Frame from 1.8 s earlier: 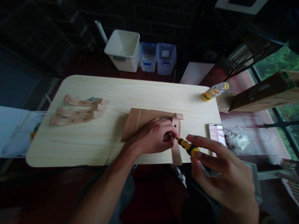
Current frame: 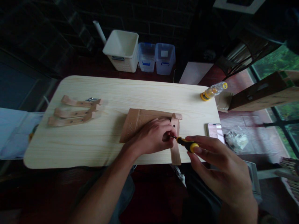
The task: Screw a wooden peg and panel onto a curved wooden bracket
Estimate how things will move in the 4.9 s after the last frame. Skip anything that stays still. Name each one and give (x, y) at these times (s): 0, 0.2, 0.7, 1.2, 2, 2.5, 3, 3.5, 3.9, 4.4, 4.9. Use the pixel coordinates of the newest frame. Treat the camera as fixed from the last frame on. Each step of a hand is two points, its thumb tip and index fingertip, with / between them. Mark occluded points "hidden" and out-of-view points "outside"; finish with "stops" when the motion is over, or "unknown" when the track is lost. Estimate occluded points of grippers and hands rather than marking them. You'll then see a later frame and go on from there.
right hand: (193, 157)/(191, 151) (192, 156)/(192, 153) (193, 156)/(193, 151) (193, 154)/(195, 150) (193, 153)/(194, 149) stops

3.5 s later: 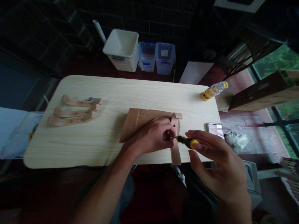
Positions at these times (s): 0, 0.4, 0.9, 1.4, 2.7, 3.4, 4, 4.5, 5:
right hand: (192, 152)/(191, 147) (193, 151)/(193, 146) (193, 152)/(195, 147) (193, 151)/(195, 147) (192, 150)/(193, 146) (190, 152)/(189, 148) (187, 151)/(183, 146) (188, 149)/(187, 144) (190, 150)/(192, 145)

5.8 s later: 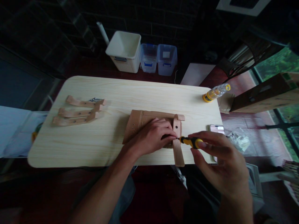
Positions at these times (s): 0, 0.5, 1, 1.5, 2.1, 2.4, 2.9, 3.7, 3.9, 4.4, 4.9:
yellow and black screwdriver: (191, 142) (188, 142) (188, 142) (187, 141) (190, 141) (190, 139) (190, 141) (205, 120) (206, 115) (204, 115) (204, 114)
curved wooden bracket: (177, 141) (177, 141) (177, 141) (177, 141) (178, 140) (178, 141) (178, 140) (189, 125) stops
flat brown cardboard box: (149, 126) (149, 126) (149, 126) (149, 126) (149, 126) (149, 126) (148, 129) (157, 120) (157, 120) (158, 115) (158, 117)
left hand: (178, 139)/(177, 140) (177, 139)/(177, 139) (177, 139)/(176, 140) (177, 139)/(177, 140) (178, 138)/(177, 139) (178, 138)/(178, 139) (177, 137)/(177, 139) (183, 132)/(189, 123) (181, 129)/(190, 124) (183, 124)/(187, 124) (186, 121)/(189, 120)
right hand: (193, 152)/(197, 148) (190, 153)/(192, 148) (191, 154)/(192, 149) (188, 154)/(193, 147) (194, 150)/(198, 143) (194, 150)/(198, 144) (196, 149)/(196, 145) (208, 123)/(209, 114) (208, 121)/(210, 110) (209, 115)/(211, 109) (210, 116)/(208, 109)

